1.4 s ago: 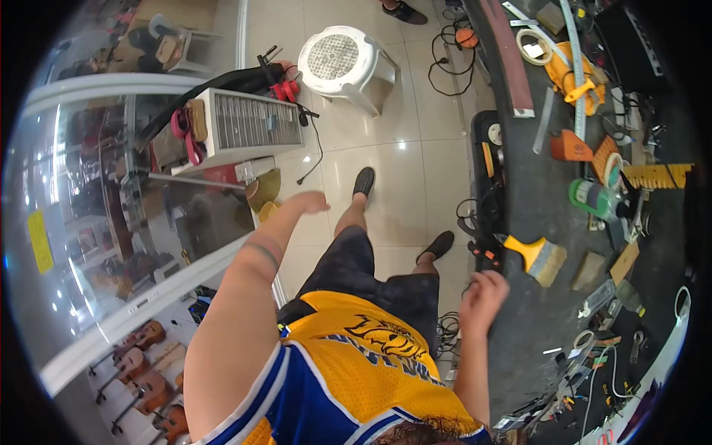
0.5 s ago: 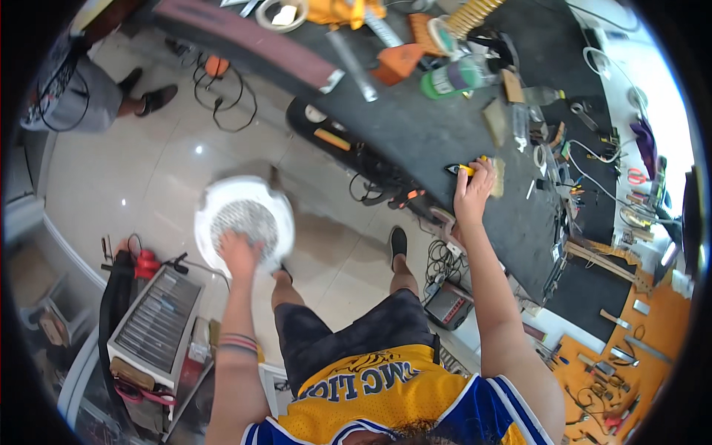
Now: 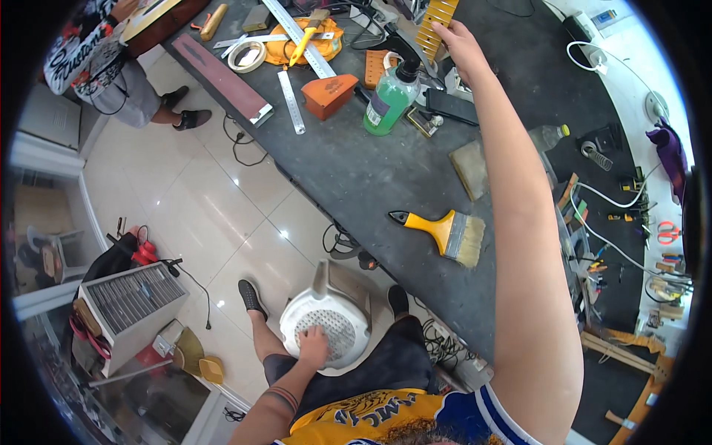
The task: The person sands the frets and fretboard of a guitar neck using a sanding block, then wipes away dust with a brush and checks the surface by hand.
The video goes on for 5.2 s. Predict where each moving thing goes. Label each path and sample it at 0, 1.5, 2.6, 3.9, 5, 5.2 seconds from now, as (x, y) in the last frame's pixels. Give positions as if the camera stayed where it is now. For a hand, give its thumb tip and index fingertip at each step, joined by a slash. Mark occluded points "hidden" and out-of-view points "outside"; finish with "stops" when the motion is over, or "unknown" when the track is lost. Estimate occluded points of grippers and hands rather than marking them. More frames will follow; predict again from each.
maple guitar neck: (438, 17) (542, 67) (548, 186) (466, 310) (439, 316) (439, 316)
left hand: (330, 347)/(324, 336) (445, 165)/(467, 144) unknown
right hand: (431, 20)/(444, 15) (543, 92)/(543, 89) (541, 310)/(555, 303) (556, 347)/(558, 340) (660, 320)/(661, 313) (661, 321)/(662, 313)

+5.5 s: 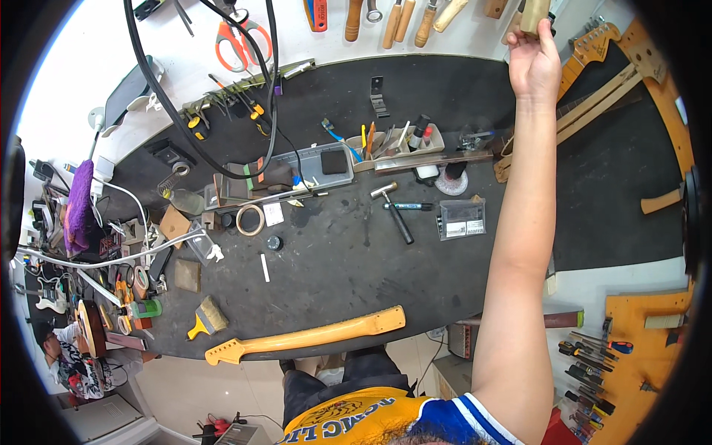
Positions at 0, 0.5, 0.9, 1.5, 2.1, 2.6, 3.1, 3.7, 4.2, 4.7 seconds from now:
wooden sanding block: (534, 14) (458, 147) (284, 316) (271, 403) (317, 404) (314, 403) (307, 406) (259, 401) (271, 414) (259, 360)
left hand: (263, 421)/(264, 425) (277, 431)/(275, 436) (281, 389)/(281, 360) (285, 411)/(273, 394) (314, 415)/(305, 380) (309, 414)/(306, 377) (298, 416)/(299, 383) (244, 400)/(259, 393) (252, 402)/(277, 407) (261, 365)/(249, 359)
right hand: (551, 22)/(536, 15) (478, 210)/(453, 189) (311, 359)/(317, 332) (298, 401)/(291, 399) (315, 404)/(310, 382) (316, 404)/(311, 379) (309, 400)/(303, 378) (295, 371)/(294, 368) (268, 407)/(257, 404) (309, 370)/(304, 363)

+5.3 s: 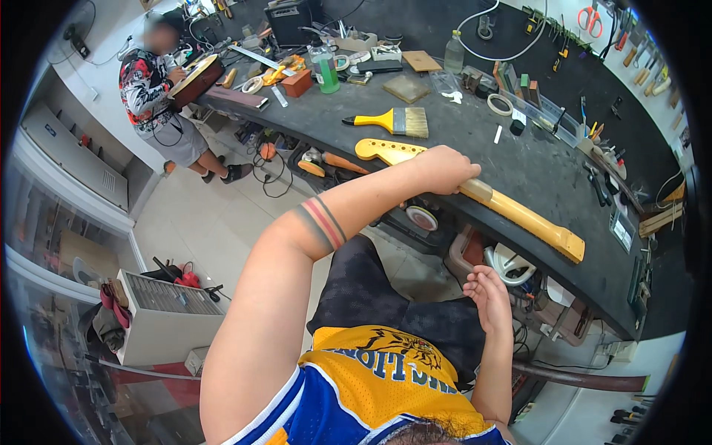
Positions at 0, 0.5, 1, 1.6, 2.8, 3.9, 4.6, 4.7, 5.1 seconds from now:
maple guitar neck: (484, 194) (491, 229) (456, 266) (456, 226) (434, 239) (412, 253) (409, 256) stops
wooden sanding block: (469, 187) (467, 226) (420, 255) (385, 238) (372, 241) (383, 265) (381, 272) stops
left hand: (455, 185)/(465, 171) (447, 228)/(458, 208) (433, 274)/(434, 265) (398, 224)/(394, 227) (362, 229)/(372, 216) (384, 269)/(383, 243) (382, 273)/(384, 245) (385, 267)/(386, 240) (383, 273)/(384, 246)
right hand: (482, 271)/(476, 266) (496, 255)/(492, 238) (496, 249)/(494, 237) (473, 203)/(469, 201) (437, 211)/(435, 209) (440, 188)/(431, 196) stops

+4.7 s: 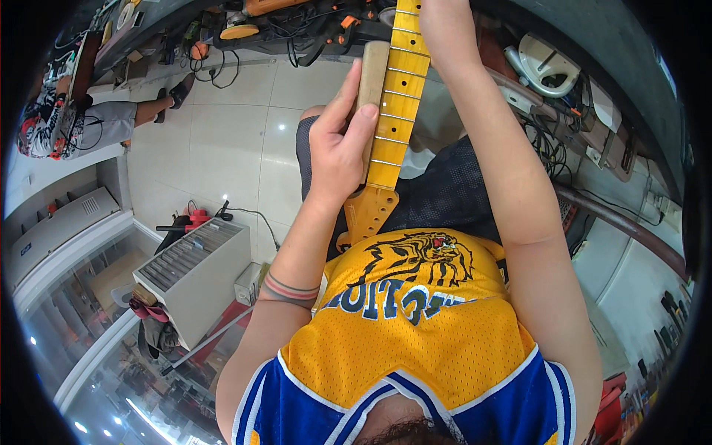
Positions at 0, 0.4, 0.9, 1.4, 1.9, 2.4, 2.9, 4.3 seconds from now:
wooden sanding block: (370, 103) (371, 113) (372, 107) (375, 77) (381, 60) (381, 39) (382, 26) (385, 10)
left hand: (372, 99)/(357, 58) (372, 109)/(358, 67) (374, 101)/(356, 59) (383, 81)/(362, 39) (390, 74)/(369, 33) (391, 54)/(369, 15) (393, 41)/(369, 5) (393, 25)/outside

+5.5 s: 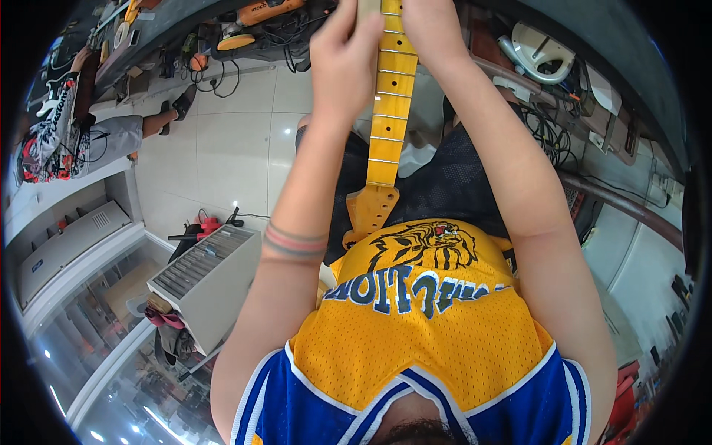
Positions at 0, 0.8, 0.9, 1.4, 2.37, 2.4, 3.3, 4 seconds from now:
maple guitar neck: (396, 67) (396, 72) (392, 72) (395, 74) (396, 74) (395, 74) (410, 73) (395, 70)
wooden sanding block: (368, 11) (364, 89) (359, 20) (362, 22) (368, 41) (365, 24) (376, 110) (364, 3)
left hand: (376, 21)/outside (374, 86)/(352, 47) (378, 19)/outside (380, 20)/outside (378, 60)/(358, 25) (379, 31)/outside (385, 111)/(360, 67) (383, 11)/outside

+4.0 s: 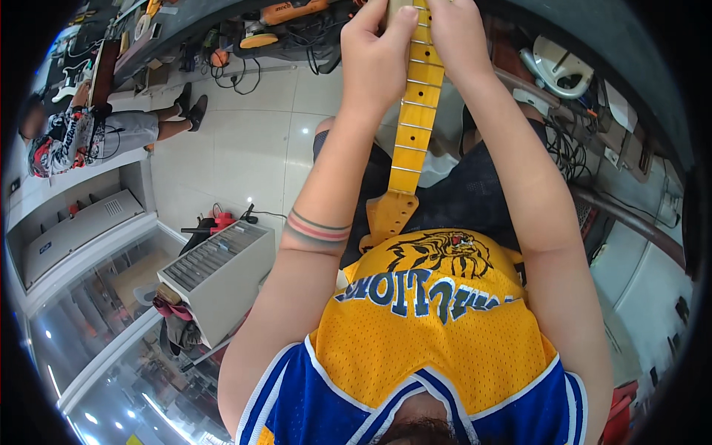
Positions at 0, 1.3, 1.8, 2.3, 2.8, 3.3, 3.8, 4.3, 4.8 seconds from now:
wooden sanding block: (398, 11) (394, 123) (393, 127) (393, 129) (394, 135) (395, 129) (397, 115) (398, 102) (399, 79)
left hand: (417, 21)/outside (406, 118)/(385, 74) (402, 123)/(382, 81) (404, 121)/(385, 78) (403, 130)/(382, 85) (404, 122)/(386, 81) (408, 109)/(388, 67) (409, 103)/(386, 58) (410, 86)/(392, 46)

